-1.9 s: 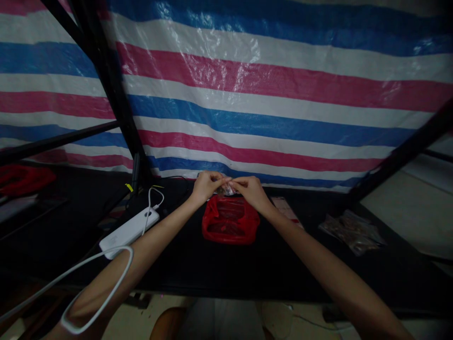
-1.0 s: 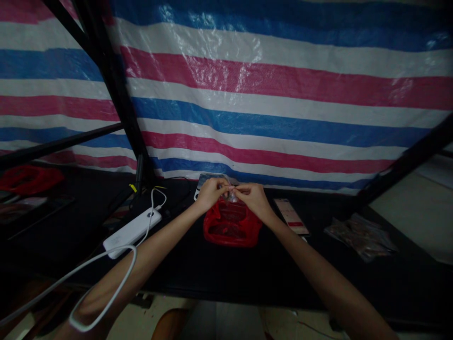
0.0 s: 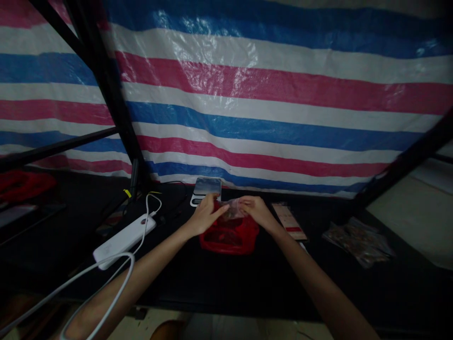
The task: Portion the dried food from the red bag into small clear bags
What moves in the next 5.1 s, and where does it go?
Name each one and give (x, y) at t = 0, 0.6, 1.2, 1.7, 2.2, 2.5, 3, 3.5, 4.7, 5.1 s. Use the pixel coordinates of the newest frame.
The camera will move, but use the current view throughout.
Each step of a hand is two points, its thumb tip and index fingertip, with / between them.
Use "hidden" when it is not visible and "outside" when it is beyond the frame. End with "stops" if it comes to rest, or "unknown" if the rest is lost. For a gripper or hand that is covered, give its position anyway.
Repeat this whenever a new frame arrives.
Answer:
small clear zip bag: (233, 209) (230, 214) (228, 216) (230, 218) (230, 218) (229, 218) (232, 213) (234, 211) (228, 202) (229, 202)
left hand: (227, 207)/(223, 200) (227, 212)/(229, 207) (228, 209)/(226, 209) (226, 213)/(224, 212) (226, 215)/(224, 215) (225, 213)/(223, 214) (228, 213)/(227, 209) (227, 217)/(226, 218) (222, 212)/(222, 213) (220, 210)/(220, 212)
right hand: (238, 205)/(234, 204) (245, 218)/(236, 203) (236, 217)/(234, 212) (245, 229)/(241, 217) (252, 228)/(253, 228) (254, 224)/(253, 228) (240, 213)/(239, 214) (241, 204)/(239, 204) (238, 214)/(234, 214) (237, 215)/(234, 219)

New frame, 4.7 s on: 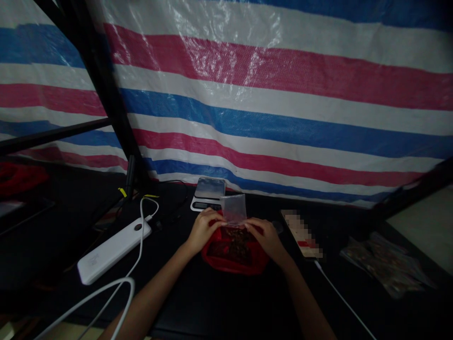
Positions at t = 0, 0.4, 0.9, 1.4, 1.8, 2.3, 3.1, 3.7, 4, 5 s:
small clear zip bag: (234, 210) (236, 210) (238, 217) (241, 236) (239, 245) (237, 244) (234, 249) (248, 199) (242, 204) (240, 207)
left hand: (227, 222)/(227, 223) (225, 221)/(225, 222) (227, 224)/(227, 225) (228, 225)/(228, 227) (227, 227)/(230, 231) (228, 231)/(233, 233) (231, 237)/(233, 238) (212, 209)/(217, 225) (193, 199)/(199, 211) (199, 205)/(202, 215)
right hand: (246, 225)/(240, 225) (245, 227)/(241, 231) (244, 226)/(244, 229) (247, 225)/(243, 228) (241, 230)/(241, 233) (241, 232)/(241, 233) (237, 235)/(236, 236) (252, 210)/(249, 210) (252, 201)/(256, 197) (390, 261)/(397, 255)

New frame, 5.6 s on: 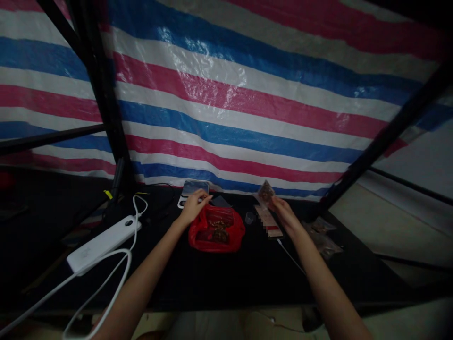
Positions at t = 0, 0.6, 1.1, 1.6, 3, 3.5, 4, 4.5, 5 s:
small clear zip bag: (265, 195) (227, 212) (219, 241) (217, 219) (217, 217) (215, 219) (218, 213) (223, 213) (217, 207)
left hand: (211, 197)/(210, 202) (222, 230)/(223, 227) (225, 234)/(220, 238) (216, 217)/(215, 220) (216, 211)/(221, 206) (216, 211)/(218, 212) (216, 218)/(217, 212) (217, 216)/(216, 216) (212, 215)/(210, 216)
right hand: (272, 197)/(266, 197) (236, 216)/(226, 212) (226, 239)/(222, 234) (220, 216)/(216, 216) (223, 231)/(222, 205) (222, 216)/(219, 210) (224, 214)/(223, 212) (223, 217)/(224, 211) (224, 217)/(222, 215)

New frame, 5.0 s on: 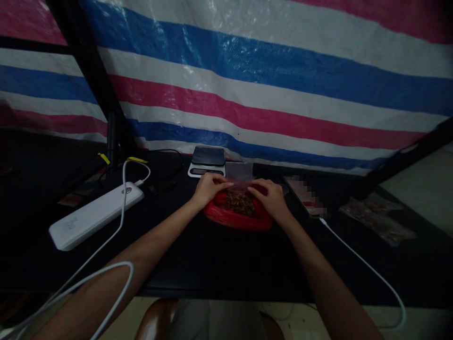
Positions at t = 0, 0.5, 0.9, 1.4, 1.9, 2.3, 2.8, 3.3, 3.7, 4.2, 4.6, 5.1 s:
small clear zip bag: (239, 175) (238, 177) (242, 171) (244, 174) (249, 175) (251, 177) (246, 178) (251, 182) (248, 179) (249, 194) (254, 203) (255, 203)
left hand: (234, 184)/(230, 186) (234, 192)/(231, 190) (233, 185)/(230, 183) (232, 186)/(231, 187) (234, 185)/(236, 186) (235, 185)/(235, 187) (234, 187)/(234, 187) (236, 191)/(237, 193) (237, 192)/(235, 194) (235, 195)/(239, 196) (237, 197)/(241, 199) (239, 199)/(241, 201)
right hand: (249, 187)/(247, 185) (252, 186)/(250, 184) (251, 187)/(251, 185) (251, 189)/(251, 189) (250, 188)/(250, 189) (254, 187)/(255, 188) (251, 191)/(252, 190) (251, 193)/(250, 194) (250, 192)/(250, 194) (247, 197)/(246, 198) (252, 197)/(247, 199) (248, 200)/(244, 199)

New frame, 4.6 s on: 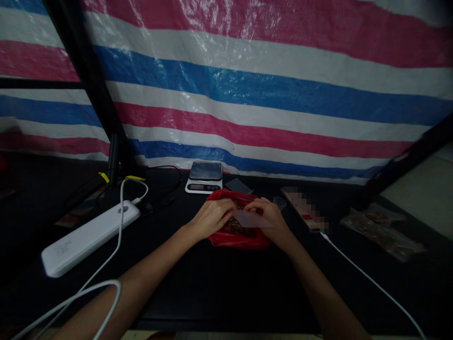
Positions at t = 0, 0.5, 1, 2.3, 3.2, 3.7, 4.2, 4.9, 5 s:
small clear zip bag: (248, 219) (250, 219) (241, 205) (235, 183) stops
small clear zip bag of dried food: hidden hidden hidden hidden (367, 221) (336, 199) (214, 189) (227, 202) (229, 202)
left hand: (233, 213)/(237, 215) (235, 215)/(238, 217) (231, 209)/(235, 218) (201, 178)/(207, 185) (207, 183)/(209, 187) (209, 183)/(213, 189) (221, 195)/(228, 198) (223, 196)/(229, 201) (225, 198)/(230, 201)
right hand: (249, 212)/(244, 214) (244, 215)/(240, 214) (245, 209)/(245, 207) (249, 187)/(249, 187) (363, 231)/(362, 217) (341, 198)/(339, 198) (226, 197)/(215, 192) (234, 199)/(227, 197) (235, 198)/(229, 197)

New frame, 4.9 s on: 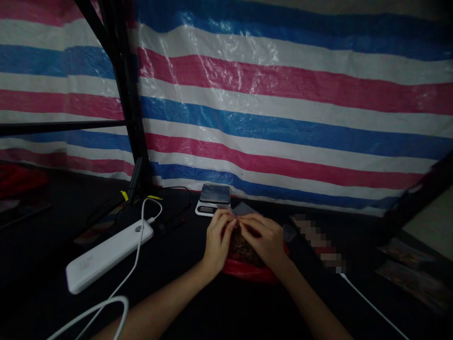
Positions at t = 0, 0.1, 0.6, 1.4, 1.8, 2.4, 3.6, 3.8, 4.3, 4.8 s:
small clear zip bag of dried food: (238, 227) (239, 227) (239, 228) (248, 215) (241, 218) (245, 223) (247, 224) (247, 225) (248, 220) (250, 220)
left hand: (234, 221)/(239, 226) (236, 223)/(241, 227) (237, 223)/(236, 231) (240, 221)/(239, 232) (234, 215)/(230, 206) (245, 229)/(241, 207) (240, 223)/(238, 220) (241, 229)/(238, 228) (241, 230)/(238, 225) (240, 231)/(239, 232)
right hand: (244, 225)/(237, 222) (245, 224)/(239, 222) (245, 220)/(243, 223) (254, 212)/(248, 207) (245, 225)/(239, 217) (250, 233)/(244, 225) (254, 221)/(247, 215) (255, 221)/(248, 216) (257, 231)/(252, 227) (258, 234)/(258, 233)

